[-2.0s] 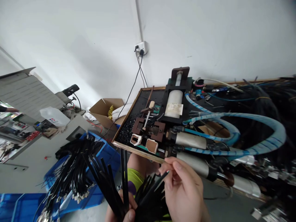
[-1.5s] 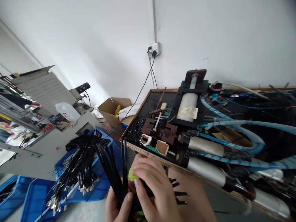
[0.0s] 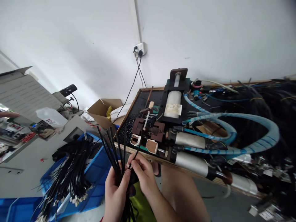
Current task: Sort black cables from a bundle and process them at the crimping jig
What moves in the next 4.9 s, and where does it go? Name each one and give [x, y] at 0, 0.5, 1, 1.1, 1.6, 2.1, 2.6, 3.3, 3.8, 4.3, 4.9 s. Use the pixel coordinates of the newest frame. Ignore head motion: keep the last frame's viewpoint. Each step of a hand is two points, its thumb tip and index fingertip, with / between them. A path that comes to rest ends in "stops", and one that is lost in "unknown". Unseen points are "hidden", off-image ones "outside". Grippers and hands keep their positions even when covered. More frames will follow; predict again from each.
bundle of black cables: [119, 173] [117, 170] [117, 172] [117, 172] [118, 171] [119, 174] [120, 175] [120, 176] [108, 181] [103, 184] [118, 167]
left hand: [128, 167]/[127, 164] [124, 170]/[122, 164] [123, 172]/[121, 165] [123, 172]/[122, 166] [124, 171]/[123, 166] [126, 172]/[127, 168] [128, 173]/[128, 168] [128, 173]/[128, 167] [119, 178]/[122, 180] [118, 183]/[120, 179] [127, 168]/[129, 167]
right hand: [132, 159]/[128, 165] [132, 159]/[127, 164] [131, 159]/[128, 165] [131, 160]/[128, 166] [131, 160]/[129, 166] [131, 160]/[131, 168] [132, 159]/[131, 168] [133, 156]/[130, 152] [127, 165]/[128, 176] [121, 177]/[115, 186] [133, 158]/[129, 163]

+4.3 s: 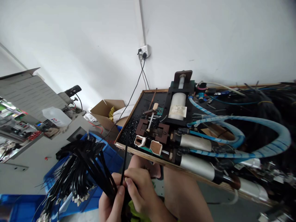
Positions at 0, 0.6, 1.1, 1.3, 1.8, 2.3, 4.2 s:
bundle of black cables: [107, 184] [121, 167] [123, 170] [126, 171] [126, 173] [127, 174] [105, 180]
left hand: [122, 183]/[123, 179] [131, 168]/[133, 167] [132, 172]/[134, 168] [133, 172]/[135, 164] [134, 174]/[137, 166] [135, 175]/[137, 166] [115, 181]/[118, 179]
right hand: [125, 177]/[119, 187] [137, 159]/[132, 163] [139, 168]/[135, 156] [144, 179]/[140, 162] [139, 165]/[137, 155] [139, 161]/[136, 158] [120, 178]/[114, 184]

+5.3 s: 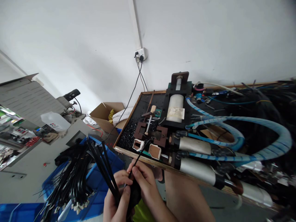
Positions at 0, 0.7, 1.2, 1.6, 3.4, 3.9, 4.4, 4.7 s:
bundle of black cables: [112, 186] [122, 187] [126, 196] [127, 197] hidden hidden [105, 181] [113, 180]
left hand: [127, 183]/[131, 184] [135, 185]/[134, 190] [143, 193]/[144, 197] [144, 191]/[142, 196] unknown
right hand: [133, 165]/[127, 173] [140, 164]/[142, 176] [145, 166]/[147, 180] [146, 164]/[149, 179] [139, 164]/[137, 178] [141, 178]/[137, 190] [112, 199]/[115, 198] [125, 179]/[121, 173]

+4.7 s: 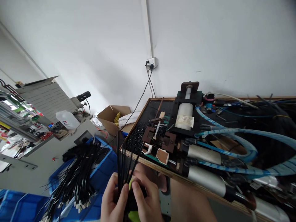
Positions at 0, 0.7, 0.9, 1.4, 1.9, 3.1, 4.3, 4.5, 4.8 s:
bundle of black cables: [122, 179] [131, 179] [136, 181] [136, 181] [138, 181] [122, 180] [126, 174] [127, 174] [130, 174]
left hand: [128, 182]/[125, 178] [136, 178]/[132, 173] [141, 178]/[138, 173] [144, 179]/[143, 175] [145, 179]/[143, 173] [132, 182]/[129, 178] [135, 174]/[133, 172] [137, 175]/[136, 172] [138, 175]/[137, 173]
right hand: [133, 180]/[128, 173] [139, 167]/[139, 161] [146, 169]/[147, 161] [152, 169]/[142, 176] [171, 188]/[173, 177] [135, 182]/[127, 181] [138, 173]/[133, 170] [139, 170]/[132, 170] [143, 167]/[137, 168]

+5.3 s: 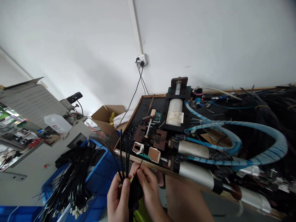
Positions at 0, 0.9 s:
bundle of black cables: [124, 177] [136, 185]
left hand: [128, 177]/[131, 178] [140, 184]/[139, 176]
right hand: [132, 168]/[133, 160] [156, 186]/[156, 170]

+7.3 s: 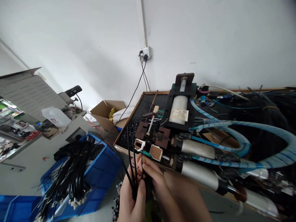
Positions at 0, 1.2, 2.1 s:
bundle of black cables: [134, 182] [120, 189] [116, 187]
left hand: [141, 178]/[139, 170] [127, 184]/[128, 185] [124, 180]/[123, 178]
right hand: [146, 169]/[142, 160] [142, 176]/[137, 175] [132, 169]/[126, 169]

